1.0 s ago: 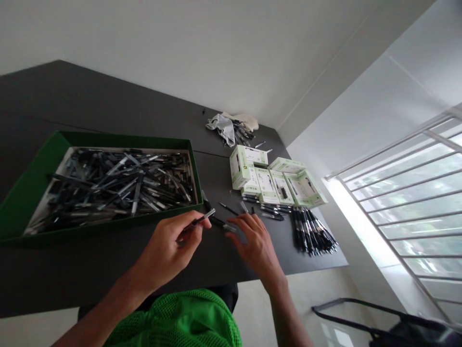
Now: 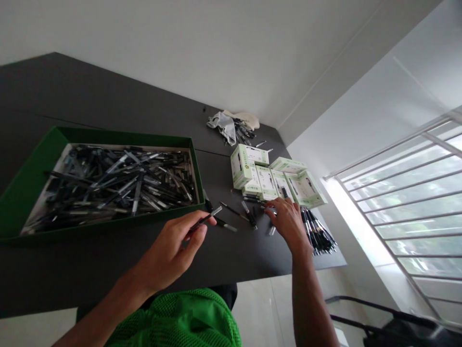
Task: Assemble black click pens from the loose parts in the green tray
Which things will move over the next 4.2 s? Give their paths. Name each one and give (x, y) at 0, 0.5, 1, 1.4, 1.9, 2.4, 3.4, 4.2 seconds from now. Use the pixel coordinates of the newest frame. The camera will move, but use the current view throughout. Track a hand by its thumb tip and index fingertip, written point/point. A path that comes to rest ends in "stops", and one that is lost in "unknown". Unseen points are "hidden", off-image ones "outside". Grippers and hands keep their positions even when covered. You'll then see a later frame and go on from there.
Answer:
black click pen: (206, 218) (217, 225) (219, 231) (218, 231) (225, 230) (223, 230) (222, 233) (223, 234)
black pen grip with metal tip: (270, 210) (271, 220) (259, 228) (255, 229) (241, 231) (232, 230) (228, 234) hidden
left hand: (207, 225)/(216, 221) (211, 229)/(219, 225) (211, 234)/(220, 230) (211, 235)/(220, 231) (214, 234)/(224, 226) (213, 234)/(226, 225) (212, 237)/(223, 226) (215, 238)/(225, 231)
right hand: (268, 207)/(265, 207) (268, 220)/(262, 213) (253, 232)/(253, 228) (250, 232)/(250, 228) (235, 235)/(235, 231) (221, 237)/(223, 229) (229, 236)/(228, 236) (221, 237)/(239, 251)

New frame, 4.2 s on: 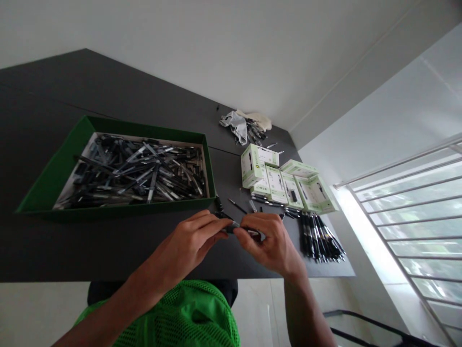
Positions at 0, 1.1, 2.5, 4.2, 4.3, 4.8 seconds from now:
black click pen: (234, 228) (237, 232) (331, 246) hidden hidden hidden
left hand: (225, 231)/(235, 226) (243, 234)/(247, 237) (221, 222)/(234, 225) unknown
right hand: (232, 230)/(248, 246) (236, 246)/(241, 240) (323, 239)/(327, 239) (186, 173)/(177, 181) (185, 161)/(175, 167) (166, 177)/(149, 182)

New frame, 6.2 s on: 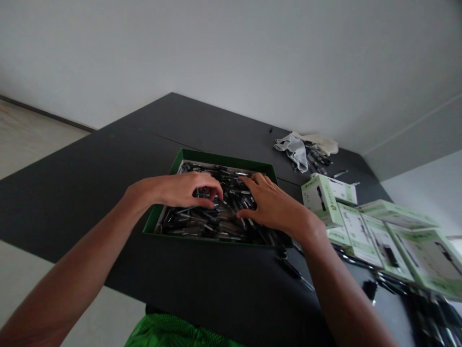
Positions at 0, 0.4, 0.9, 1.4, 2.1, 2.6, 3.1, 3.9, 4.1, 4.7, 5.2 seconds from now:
black pen clicker cap: (391, 256) (391, 256) (391, 256) (391, 256) (391, 256) (391, 256) (391, 256) (382, 245) (365, 274) hidden hidden
left hand: (216, 205)/(221, 201) (200, 215)/(210, 211) (212, 210)/(213, 200) (221, 181)/(225, 171) (303, 305)/(316, 311) (327, 310)/(316, 314) (322, 331)/(302, 335) (311, 307)/(302, 327) (303, 289)/(298, 322) (325, 295)/(320, 300) (286, 266)/(284, 300)
right hand: (238, 211)/(237, 180) (235, 217)/(229, 226) (224, 214)/(222, 221) unknown

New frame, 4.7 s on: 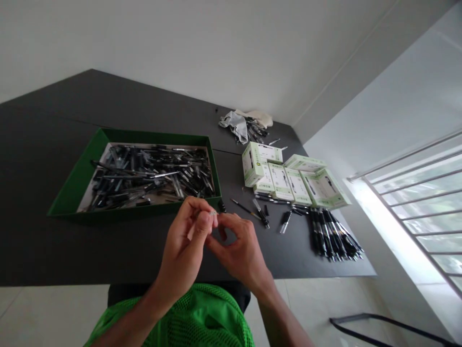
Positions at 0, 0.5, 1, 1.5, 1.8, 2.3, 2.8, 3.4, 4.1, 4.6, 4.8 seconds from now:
black click pen: (243, 207) (243, 207) (243, 207) (243, 207) (243, 207) (243, 207) (243, 207) (258, 201) (218, 230) stops
left hand: (208, 209)/(212, 217) (187, 201)/(192, 228) (211, 209)/(215, 232) (207, 206)/(212, 226) (208, 210)/(213, 229) (224, 225)/(216, 243) (201, 230)/(208, 222) (221, 230)/(224, 198) (225, 237)/(231, 204) (224, 235)/(234, 229) (223, 232)/(227, 248)
right hand: (201, 233)/(207, 236) (278, 211)/(276, 214) (240, 224)/(239, 218) (283, 204)/(278, 201) (251, 224)/(244, 218) (220, 235)/(215, 232) (260, 202)/(255, 204) (255, 197)/(250, 200) (238, 215)/(227, 206) (249, 203)/(250, 211) (248, 205)/(246, 215)

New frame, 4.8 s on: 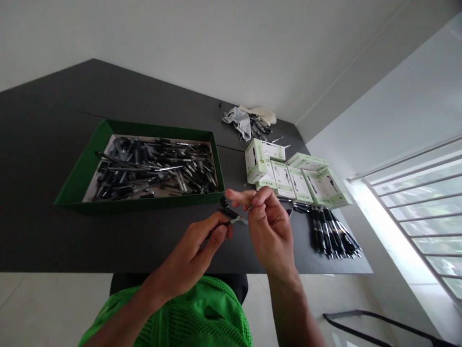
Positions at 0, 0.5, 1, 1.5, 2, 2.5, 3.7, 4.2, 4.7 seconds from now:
black click pen: (225, 223) (227, 217) (223, 216) (217, 207) (219, 208) (231, 221) (237, 234) stops
black pen grip with metal tip: hidden hidden hidden hidden (284, 201) (287, 215) (247, 233) stops
left hand: (228, 226)/(231, 242) (228, 222)/(229, 239) (224, 218)/(224, 235) (219, 210)/(224, 220) (222, 213)/(226, 220) (231, 225)/(236, 230) (231, 238)/(236, 245) (233, 237)/(241, 236) (233, 237)/(239, 233)
right hand: (255, 200)/(253, 210) (246, 204)/(244, 213) (248, 211)/(244, 192) (295, 213)/(292, 211) (287, 202)/(283, 197) (282, 219)/(283, 213) (241, 239)/(238, 235) (242, 239)/(246, 239) (243, 238)/(252, 242)

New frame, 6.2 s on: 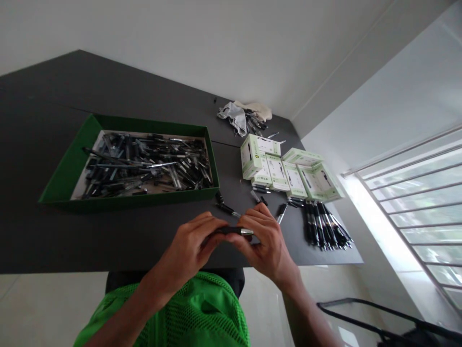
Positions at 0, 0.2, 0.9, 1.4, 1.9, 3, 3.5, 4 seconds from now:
black click pen: (230, 230) (198, 220) (254, 247) (299, 227) (295, 227) (223, 185) stops
left hand: (228, 232)/(232, 233) (200, 220)/(213, 221) (233, 250)/(246, 223) (225, 229)/(238, 208) (203, 231)/(224, 217) (134, 166)/(145, 148) (94, 113)/(110, 130) (70, 114)/(90, 146)
right hand: (229, 230)/(238, 241) (225, 236)/(219, 230) (258, 249)/(260, 244) (300, 236)/(303, 233) (300, 230)/(305, 227) (168, 176)/(154, 183) (162, 158)/(157, 167) (135, 186)/(133, 173)

